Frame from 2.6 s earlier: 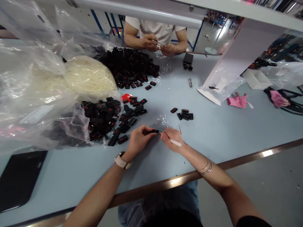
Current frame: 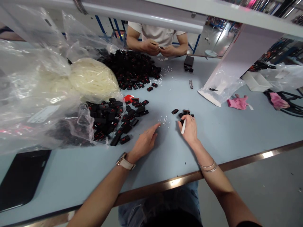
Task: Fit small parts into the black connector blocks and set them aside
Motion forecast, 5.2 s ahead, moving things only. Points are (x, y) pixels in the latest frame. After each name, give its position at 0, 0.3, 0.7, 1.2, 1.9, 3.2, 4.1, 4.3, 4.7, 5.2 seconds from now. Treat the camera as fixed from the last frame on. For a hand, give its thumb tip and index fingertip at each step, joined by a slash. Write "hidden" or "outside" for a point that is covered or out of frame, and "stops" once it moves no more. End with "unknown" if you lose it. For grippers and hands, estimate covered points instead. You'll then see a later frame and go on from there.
white-handled pick tool: (184, 123) (174, 127) (164, 131) (170, 131) (170, 131) (170, 131) (153, 117) (154, 117) (155, 118) (196, 114)
small clear bag of white parts: (219, 90) (219, 90) (219, 90) (220, 90) (211, 99) hidden (213, 104) stops
left hand: (156, 134)/(160, 125) (164, 141)/(164, 137) (167, 145)/(163, 146) (165, 142)/(162, 145) (165, 143)/(162, 145) (165, 142)/(162, 145) (155, 129)/(154, 130) (155, 130)/(154, 130) (156, 131)/(155, 132) (146, 126)/(145, 123)
right hand: (180, 122)/(181, 120) (172, 125)/(170, 121) (165, 132)/(158, 128) (220, 89)/(226, 81) (210, 98)/(210, 101) unknown

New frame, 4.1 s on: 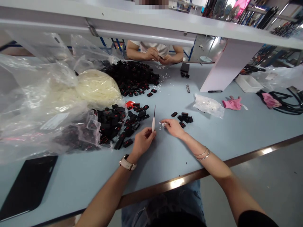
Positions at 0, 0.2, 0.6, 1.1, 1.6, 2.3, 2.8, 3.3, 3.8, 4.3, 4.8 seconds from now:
white-handled pick tool: (154, 120) (154, 120) (156, 121) (194, 116) (202, 106) (183, 126) (178, 131) (173, 137) (171, 137) (168, 143) (175, 140)
black connector block: (136, 126) (136, 126) (136, 126) (137, 126) (137, 126) (151, 133) (155, 135) stops
small clear bag of white parts: (209, 106) (209, 106) (209, 106) (209, 106) (219, 98) (216, 102) stops
left hand: (156, 132)/(154, 133) (156, 132)/(155, 133) (157, 134)/(156, 134) (147, 129)/(146, 127) (137, 129)/(135, 126) (156, 135)/(156, 129) (157, 137)/(156, 135) (157, 137)/(156, 138) stops
right hand: (166, 124)/(160, 123) (170, 123)/(162, 121) (169, 123)/(164, 115) (189, 114)/(190, 114) (198, 104)/(200, 105) (175, 122)/(176, 125) (171, 129)/(168, 131) (166, 136)/(166, 138) (164, 137)/(164, 139) (161, 143)/(161, 143) (167, 139)/(166, 140)

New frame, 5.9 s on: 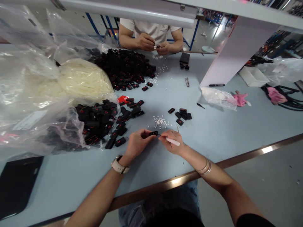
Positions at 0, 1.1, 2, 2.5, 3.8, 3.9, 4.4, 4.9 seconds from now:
white-handled pick tool: (169, 139) (164, 145) (166, 137) (166, 136) (172, 137) (172, 137) (170, 138) (169, 145)
right hand: (161, 139)/(160, 139) (155, 143)/(157, 144) (158, 135)/(160, 137) (159, 138)/(161, 135) (166, 131)/(165, 137) (166, 130)/(165, 136) (163, 132)/(163, 138) (162, 138)/(160, 143)

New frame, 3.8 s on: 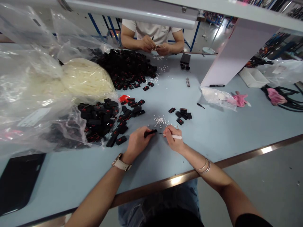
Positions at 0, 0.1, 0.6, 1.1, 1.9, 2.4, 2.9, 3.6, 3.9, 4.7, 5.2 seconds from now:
white-handled pick tool: (172, 136) (172, 136) (170, 137) (169, 144) (171, 134) (168, 134) (173, 127) (178, 121) (175, 124) (168, 132) (166, 133)
black connector block: (151, 132) (152, 132) (151, 132) (152, 130) (153, 133) (154, 135) (165, 122) (176, 116) stops
black connector block: (121, 140) (121, 140) (121, 140) (121, 140) (121, 140) (121, 140) (121, 140) (126, 137) (143, 136) (153, 135) (152, 133)
left hand: (152, 134)/(151, 134) (153, 134)/(151, 134) (153, 134)/(151, 134) (154, 133)/(151, 133) (154, 135)/(155, 131) (157, 136)/(157, 135) (151, 131)/(147, 129) (129, 140)/(126, 136) (143, 139)/(144, 133) (149, 137)/(154, 135) (154, 136)/(157, 132)
right hand: (166, 130)/(165, 136) (166, 129)/(165, 135) (163, 131)/(163, 137) (163, 137)/(161, 142) (165, 129)/(162, 130) (159, 133)/(160, 134) (168, 125)/(168, 127) (176, 119)/(175, 118) (172, 122)/(170, 121) (160, 132)/(161, 130) (159, 132)/(160, 131)

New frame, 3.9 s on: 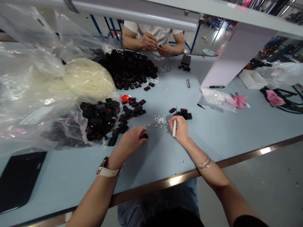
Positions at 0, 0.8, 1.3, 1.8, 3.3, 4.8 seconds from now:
white-handled pick tool: (175, 124) (168, 132) (167, 132) (175, 137) (175, 140) (171, 144)
black connector block: (144, 136) (154, 135) (152, 133) (153, 132) stops
left hand: (143, 138)/(145, 133) (150, 137)/(154, 134) (155, 136)/(158, 131) (154, 135)/(153, 134) (157, 135)/(153, 133) (157, 134)/(154, 132)
right hand: (172, 122)/(171, 121) (161, 131)/(162, 130) (159, 132)/(160, 130) (170, 132)/(163, 137) (167, 134)/(164, 141) (163, 138)/(160, 142)

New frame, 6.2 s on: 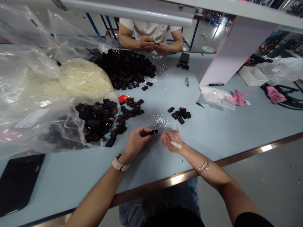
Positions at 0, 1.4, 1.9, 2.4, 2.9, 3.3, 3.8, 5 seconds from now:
white-handled pick tool: (171, 142) (168, 141) (167, 136) (174, 126) (178, 121) (159, 123) (146, 117) (170, 135)
black connector block: (152, 132) (154, 134) (154, 132) (165, 119) (174, 114) stops
black connector block: hidden hidden hidden hidden hidden hidden (139, 116) (150, 132)
left hand: (156, 135)/(152, 132) (156, 138)/(152, 134) (155, 137)/(150, 133) (146, 128)/(145, 125) (144, 126)/(142, 117) (144, 126)/(141, 119) (140, 126)/(137, 119) (151, 133)/(149, 134)
right hand: (164, 136)/(161, 142) (161, 134)/(160, 138) (159, 133)/(159, 133) (167, 122)/(168, 122) (171, 118)/(171, 116) (151, 123)/(153, 122) (145, 116)/(142, 119) (162, 131)/(162, 136)

